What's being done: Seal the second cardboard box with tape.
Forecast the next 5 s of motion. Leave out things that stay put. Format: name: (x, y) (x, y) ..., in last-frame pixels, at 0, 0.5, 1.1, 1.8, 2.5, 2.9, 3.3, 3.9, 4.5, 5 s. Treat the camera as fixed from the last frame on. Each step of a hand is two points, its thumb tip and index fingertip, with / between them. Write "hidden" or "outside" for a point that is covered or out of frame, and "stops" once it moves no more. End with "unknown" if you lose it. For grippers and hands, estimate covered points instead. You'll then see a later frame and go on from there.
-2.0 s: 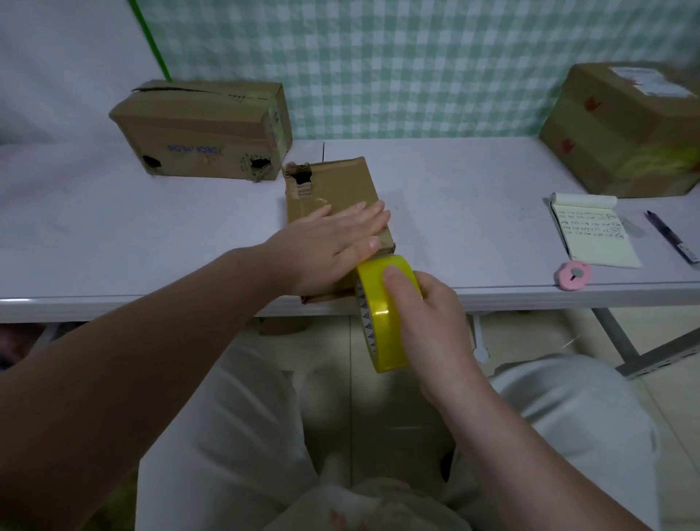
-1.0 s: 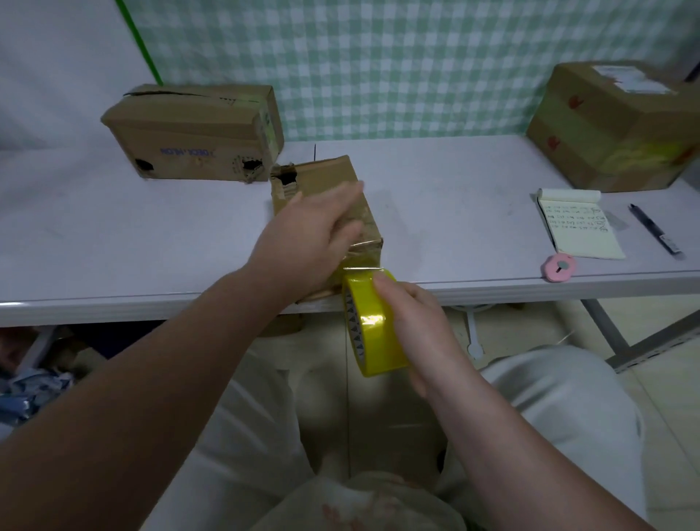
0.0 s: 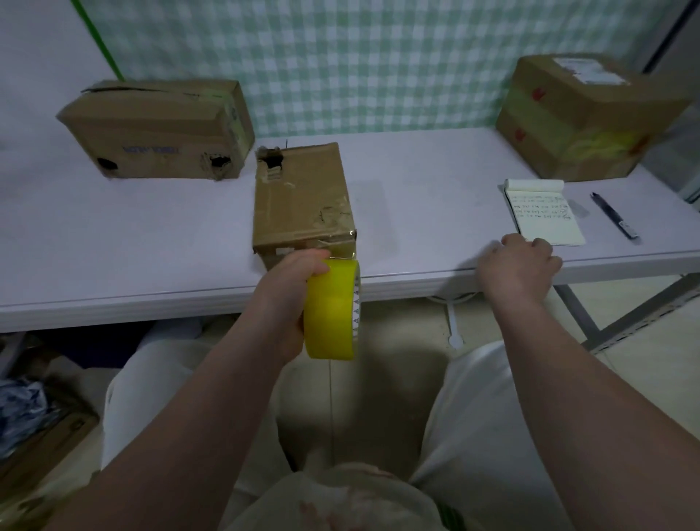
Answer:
yellow packing tape roll: (331, 309) (324, 307) (328, 312) (329, 313) (326, 312) (322, 308) (306, 320) (335, 324) (352, 320) (365, 313)
small pink box cutter: (506, 246) (497, 239) (369, 215) (333, 233) (328, 237) (364, 234) (401, 245) (394, 219) stops
left hand: (328, 265)/(337, 249) (324, 262)/(338, 248) (324, 266)/(334, 252) (328, 264)/(325, 255) (322, 265)/(320, 254) (318, 261)/(318, 251) (322, 267)/(320, 259) (346, 288)/(352, 267) (357, 289)/(363, 263) (372, 283)/(374, 261)
right hand: (500, 246)/(504, 245) (505, 242)/(500, 228) (366, 204)/(365, 198) (321, 244)/(324, 230) (312, 249)/(312, 234) (348, 246)/(346, 235) (397, 241)/(392, 233) (348, 272)/(350, 276) (357, 268)/(354, 288) (359, 252)/(367, 261)

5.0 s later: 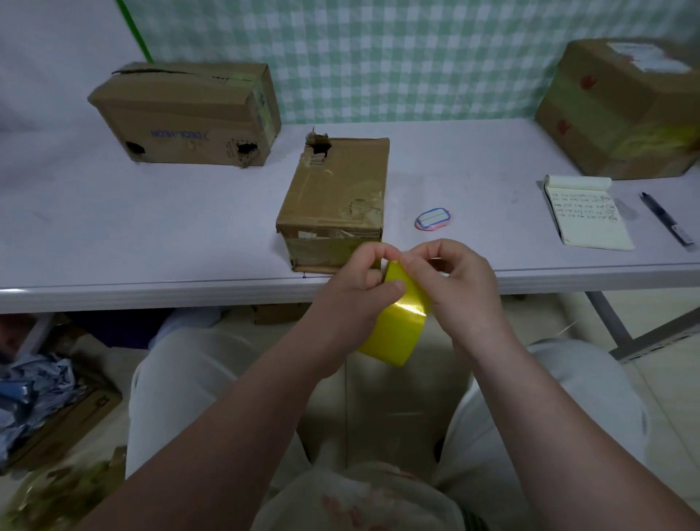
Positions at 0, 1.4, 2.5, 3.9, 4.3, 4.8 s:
yellow packing tape roll: (395, 313) (490, 238) stops
left hand: (408, 285)/(410, 261) (359, 230)/(346, 205) (329, 244)/(335, 185) (328, 244)/(334, 186) (329, 239)/(335, 185) (295, 197)/(313, 221)
right hand: (394, 250)/(402, 260) (365, 207)/(367, 189) (348, 232)/(356, 200) (370, 226)/(366, 209) (386, 228)/(386, 200) (369, 210)/(364, 214)

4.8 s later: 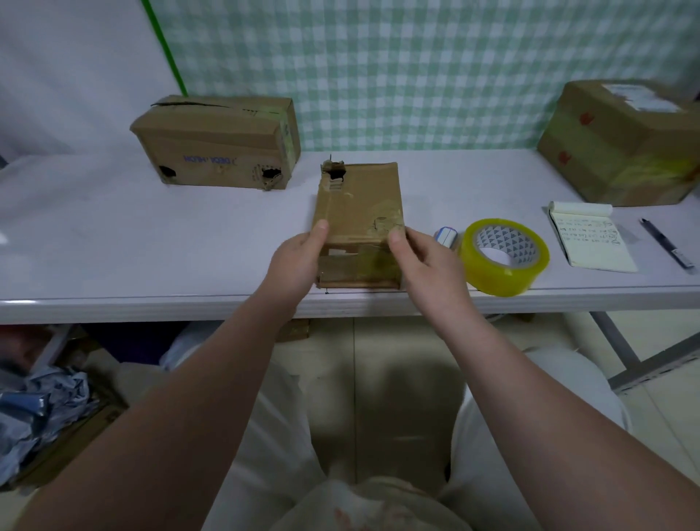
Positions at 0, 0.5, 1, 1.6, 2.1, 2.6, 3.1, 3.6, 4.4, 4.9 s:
small cardboard box with a torn corner: (359, 224) (357, 226) (367, 217) (332, 222) (352, 213) (365, 250) (343, 219) (344, 242) (336, 216) (337, 215)
left hand: (324, 218)/(338, 240) (320, 227)/(328, 235) (339, 249)/(325, 218) (278, 241)/(289, 229) (297, 227)/(301, 213) (324, 242)/(350, 166) (310, 219)/(312, 236) (321, 233)/(293, 219) (367, 211)/(364, 214) (361, 218)/(362, 217)
right hand: (393, 231)/(386, 234) (401, 237)/(399, 226) (412, 222)/(394, 242) (391, 216)/(376, 226) (363, 222)/(385, 205) (380, 263)/(339, 169) (383, 211)/(391, 177) (385, 228)/(371, 209) (370, 208)/(372, 208) (378, 213)/(366, 210)

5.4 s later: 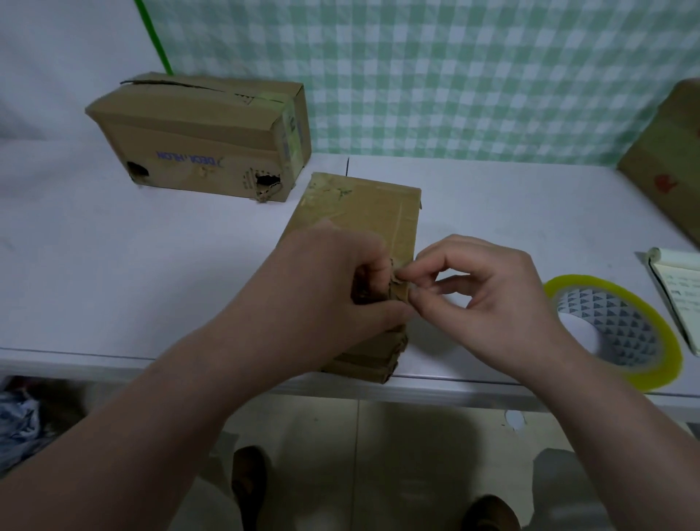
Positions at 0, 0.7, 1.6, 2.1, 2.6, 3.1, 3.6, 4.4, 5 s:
small cardboard box with a torn corner: (348, 274) (356, 286) (351, 287) (345, 291) (347, 294) (339, 294) (340, 293) (333, 293) (334, 286)
left hand: (419, 311)/(380, 303) (390, 307)/(382, 289) (381, 303)/(391, 299) (379, 314)/(388, 306) (371, 327)/(387, 302) (360, 304)/(370, 289) (360, 296)/(365, 294) (362, 292)/(372, 297) (364, 278)/(371, 281)
right hand: (412, 291)/(398, 276) (390, 313)/(385, 299) (396, 307)/(382, 283) (396, 303)/(386, 301) (392, 310)/(384, 305) (352, 328)/(370, 327) (360, 322)/(374, 334) (371, 310)/(367, 306) (379, 295)/(377, 299)

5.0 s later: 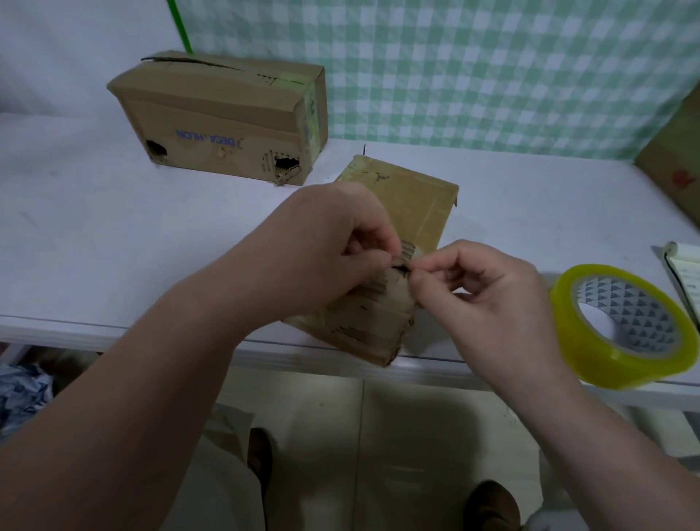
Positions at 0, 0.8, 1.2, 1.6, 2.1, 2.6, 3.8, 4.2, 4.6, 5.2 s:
small cardboard box with a torn corner: (372, 259) (413, 252) (419, 252) (447, 249) stops
yellow packing tape roll: (621, 325) (622, 336) (661, 322) outside outside (681, 301) outside outside outside outside
left hand: (393, 257)/(399, 260) (459, 272)/(461, 218) (471, 264)/(468, 215) (643, 314)/(602, 218) (595, 278)/(601, 210) (518, 264)/(570, 230) (555, 235)/(551, 248) (548, 239)/(548, 252) (581, 246)/(579, 256) (592, 215)/(592, 227)
right hand: (407, 275)/(406, 277) (546, 286)/(583, 266) (606, 271)/(623, 267) (644, 228)/(671, 232) (619, 255)/(643, 218) (566, 302)/(635, 247) (575, 296)/(660, 245) (577, 296)/(657, 248) (594, 285)/(669, 237) (626, 269)/(620, 320)

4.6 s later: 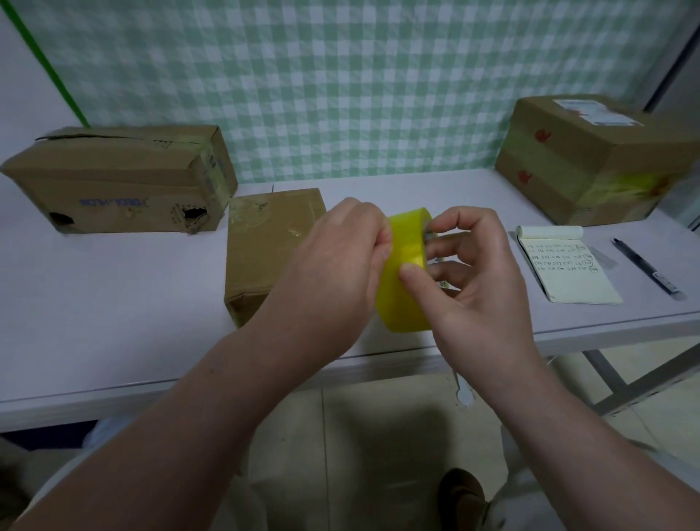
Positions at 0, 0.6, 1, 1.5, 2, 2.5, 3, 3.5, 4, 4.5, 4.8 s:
small cardboard box with a torn corner: (282, 263) (282, 263) (282, 263) (282, 263) (282, 263) (282, 263) (285, 269) (288, 270) (288, 270) (290, 269) (292, 275)
yellow packing tape roll: (407, 269) (421, 288) (421, 310) (427, 333) (379, 362) (358, 363) (356, 367) (356, 367) (352, 366) (351, 362) (371, 358)
left hand: (389, 244)/(388, 251) (390, 221)/(385, 230) (371, 202)/(364, 215) (363, 183)/(356, 195) (306, 182)/(304, 198) (305, 188)/(301, 197) (315, 204)/(309, 214) (316, 213)/(310, 220) (315, 213)/(309, 222) (307, 214)/(302, 191) (331, 223)/(348, 206)
right hand: (401, 269)/(426, 228) (414, 254)/(432, 291) (421, 254)/(439, 301) (389, 268)/(438, 308) (371, 301)/(352, 319) (329, 314)/(329, 333) (328, 301)/(327, 330) (330, 298)/(341, 329) (327, 297)/(338, 328) (327, 304)/(342, 331) (343, 307)/(350, 328)

